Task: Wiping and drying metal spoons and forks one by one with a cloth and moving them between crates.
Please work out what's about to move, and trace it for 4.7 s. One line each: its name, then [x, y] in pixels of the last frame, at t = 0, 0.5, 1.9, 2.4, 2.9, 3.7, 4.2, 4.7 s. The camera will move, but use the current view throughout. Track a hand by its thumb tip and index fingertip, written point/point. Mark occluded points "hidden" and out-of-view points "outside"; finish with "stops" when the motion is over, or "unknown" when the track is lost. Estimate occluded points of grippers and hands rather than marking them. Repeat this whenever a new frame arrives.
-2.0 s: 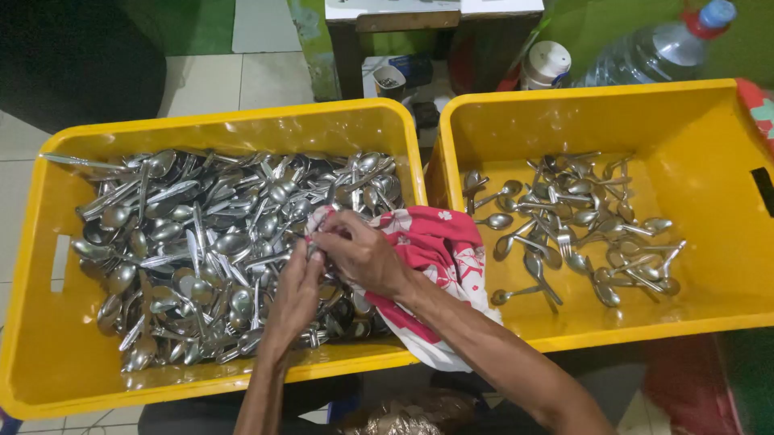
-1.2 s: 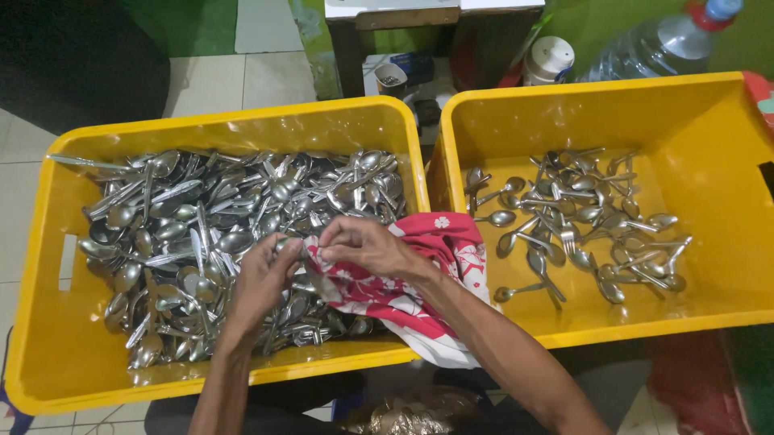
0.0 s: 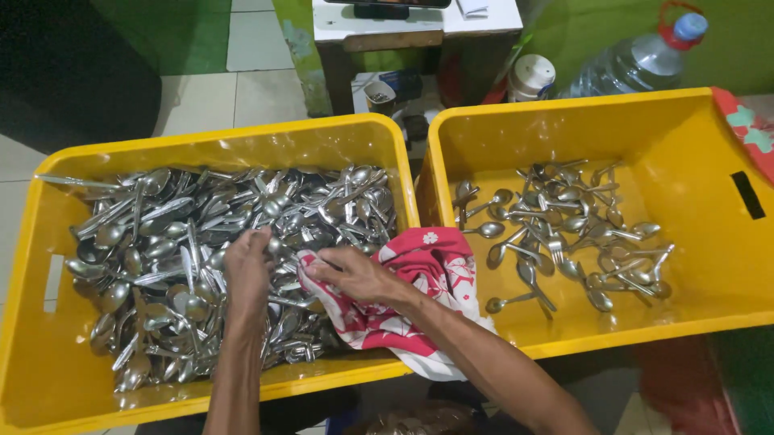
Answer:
red and white floral cloth: [405, 296] [426, 294] [425, 281] [409, 297] [403, 298] [409, 297] stops
metal spoon: [264, 242] [349, 171] [314, 261] [343, 263] [323, 260] [325, 224] [306, 251] [302, 254]
left hand: [264, 231]/[276, 241] [392, 299]/[400, 314] [316, 275]/[324, 262] [336, 259]/[350, 291] [283, 238]/[310, 229] [277, 245]/[297, 234] [302, 260]/[315, 256] [299, 269]/[307, 266]
right hand: [316, 272]/[325, 286] [365, 201]/[359, 212] [316, 254]/[321, 256] [332, 242]/[339, 253] [320, 249]/[304, 244] [338, 236]/[332, 229] [334, 238]/[328, 222] [346, 219]/[347, 205]

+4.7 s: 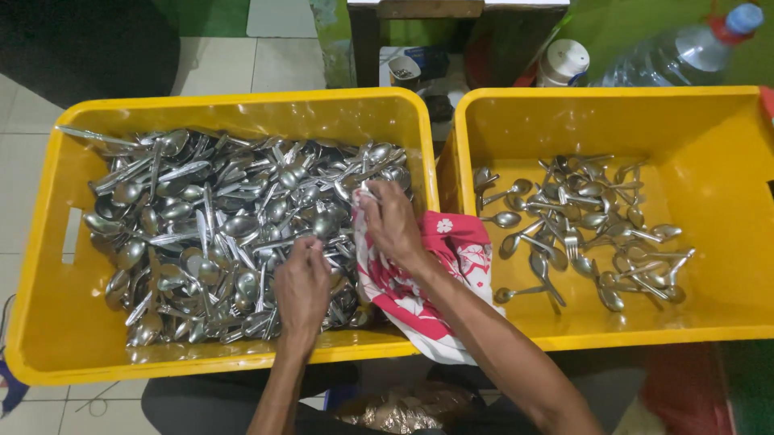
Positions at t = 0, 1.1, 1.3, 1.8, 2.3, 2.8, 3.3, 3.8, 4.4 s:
red and white floral cloth: [426, 280] [420, 278] [413, 278] [416, 261] [428, 270] [432, 271] [407, 257] [389, 263] [413, 271]
long metal spoon: hidden hidden [160, 186] [322, 181] [343, 192] [337, 209] [283, 189] [255, 168] [301, 193]
left hand: [315, 248]/[323, 246] [167, 249]/[168, 249] [167, 204]/[167, 226] [308, 217]/[321, 233] [327, 222]/[336, 240] [330, 221]/[342, 236] [311, 211]/[325, 224] [313, 202]/[299, 219] [296, 227]/[308, 239]
right hand: [365, 201]/[367, 187] [360, 210]/[376, 190] [362, 222]/[356, 221] [384, 131]/[382, 135] [354, 161]/[346, 150] [348, 203]/[336, 169] [374, 189]/[368, 173] [360, 177]/[342, 177] [377, 173]/[367, 183]

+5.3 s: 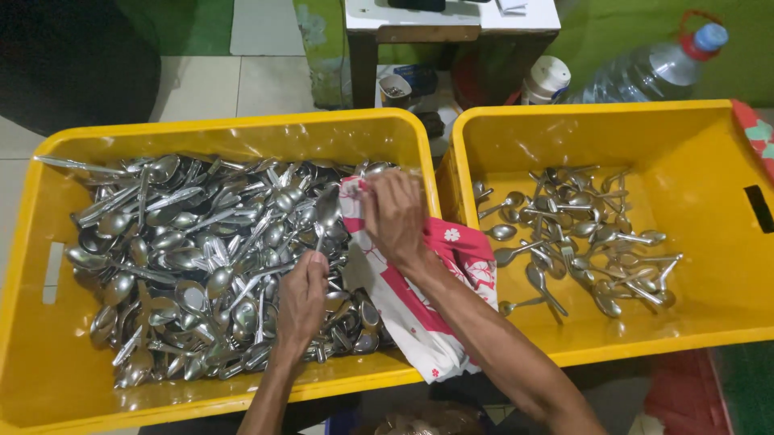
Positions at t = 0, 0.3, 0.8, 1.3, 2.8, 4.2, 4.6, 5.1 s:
red and white floral cloth: [421, 284] [410, 288] [411, 290] [420, 301] [409, 285] [399, 260] [391, 271] [419, 307]
long metal spoon: [325, 221] [327, 206] [331, 208] [354, 237] [368, 125] [363, 272] [411, 210] [393, 248]
left hand: [312, 259]/[330, 277] [329, 243]/[350, 261] [321, 229]/[308, 227] [362, 249]/[369, 266] [317, 246]/[331, 255] [329, 238]/[326, 231] [339, 235]/[365, 249] [394, 273]/[395, 295]
right hand: [363, 188]/[366, 188] [357, 215]/[357, 215] [345, 223]/[348, 213] [343, 222]/[340, 223] [413, 194]/[395, 194] [381, 275]/[378, 271] [442, 250]/[428, 259] [401, 244]/[398, 212]

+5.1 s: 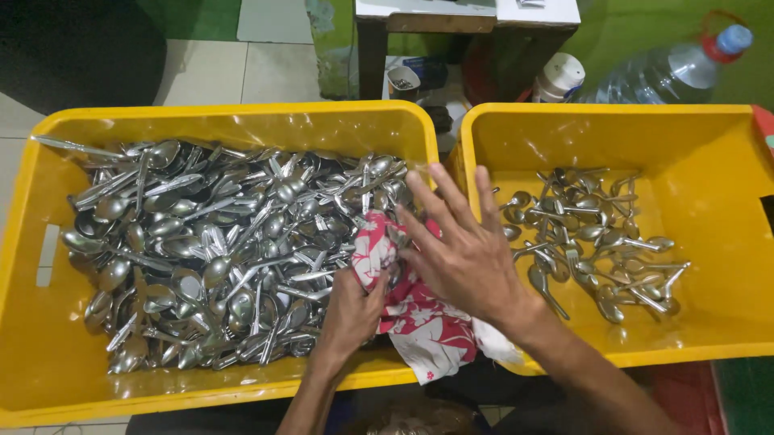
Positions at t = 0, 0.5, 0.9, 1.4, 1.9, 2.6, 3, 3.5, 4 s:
red and white floral cloth: [417, 308] [408, 286] [415, 266] [405, 287] [416, 270] [428, 253] [432, 251] [439, 261] [439, 258]
long metal spoon: [393, 248] [395, 233] [373, 268] hidden hidden hidden hidden hidden hidden
short metal soup spoon: hidden hidden hidden hidden hidden hidden [230, 249] [306, 229] [318, 243]
left hand: [393, 273]/[394, 296] [383, 262]/[385, 250] [343, 245]/[358, 283] [355, 281]/[371, 269] [343, 217]/[356, 214] [252, 261]/[245, 249] [249, 259]/[248, 256] [295, 257]/[307, 272] [319, 263]/[324, 275]
right hand: [402, 244]/[401, 212] [423, 262]/[404, 262] [393, 293]/[396, 299] [495, 214]/[454, 193] [419, 256]/[409, 244] [351, 200]/[361, 186] [381, 186]/[362, 177] [340, 227]/[338, 212] [331, 240]/[332, 240]

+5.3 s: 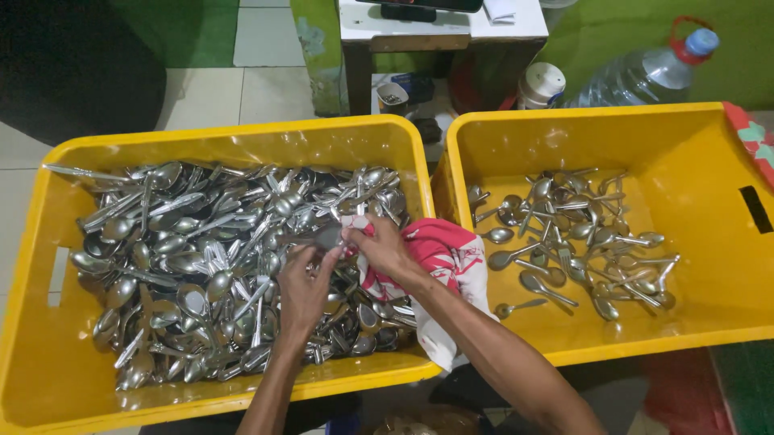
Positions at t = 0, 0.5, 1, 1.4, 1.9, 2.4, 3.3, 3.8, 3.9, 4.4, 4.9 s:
red and white floral cloth: [435, 268] [444, 267] [442, 261] [442, 258] [444, 261] [438, 263] [432, 262] [424, 276] [421, 277] [432, 273] [440, 266]
short metal soup spoon: [321, 239] [321, 241] [331, 246] [333, 236] [325, 231] [325, 241] [320, 213] [344, 174] [343, 173] [299, 220] [331, 244]
left hand: [338, 252]/[330, 254] [309, 249]/[318, 259] [314, 249]/[332, 254] [314, 249]/[329, 247] [318, 247]/[312, 239] [330, 250]/[316, 232] [332, 243]/[264, 215] [401, 251]/[381, 253] [401, 254]/[377, 264] [311, 222]/[322, 216] [316, 241]/[338, 257]
right hand: [344, 239]/[349, 239] [351, 234]/[345, 215] [349, 221]/[346, 217] [361, 204]/[359, 197] [360, 205]/[358, 189] [338, 224]/[331, 211] [370, 202]/[369, 198] [386, 190]/[387, 186] [385, 193]/[387, 188] [330, 237]/[329, 223] [337, 222]/[330, 203]

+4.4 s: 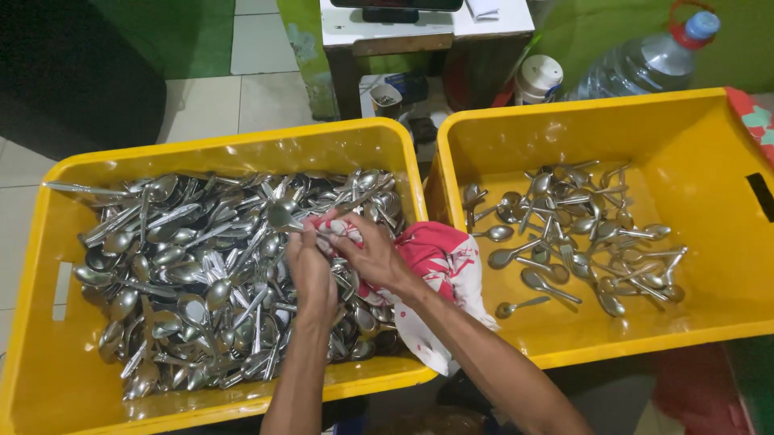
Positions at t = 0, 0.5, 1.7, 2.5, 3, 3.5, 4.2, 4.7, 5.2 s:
short metal soup spoon: [294, 224] [328, 246] [326, 268] [262, 248] hidden hidden hidden hidden hidden
small metal spoon: hidden hidden hidden hidden hidden [259, 233] [322, 245] [334, 248] [333, 239]
left hand: [307, 226]/[317, 218] [313, 243]/[335, 259] [307, 239]/[317, 223] [244, 241]/[260, 232] [329, 187]/[321, 177] [283, 249]/[269, 243] [308, 255]/[319, 259] [324, 258]/[338, 268] [321, 260]/[337, 265]
right hand: [326, 239]/[324, 226] [332, 224]/[325, 206] [343, 232]/[336, 227] [325, 295]/[321, 307] [345, 320]/[357, 321] [342, 307]/[356, 319] [349, 218]/[344, 210] [338, 225]/[339, 226] [345, 214]/[347, 211]

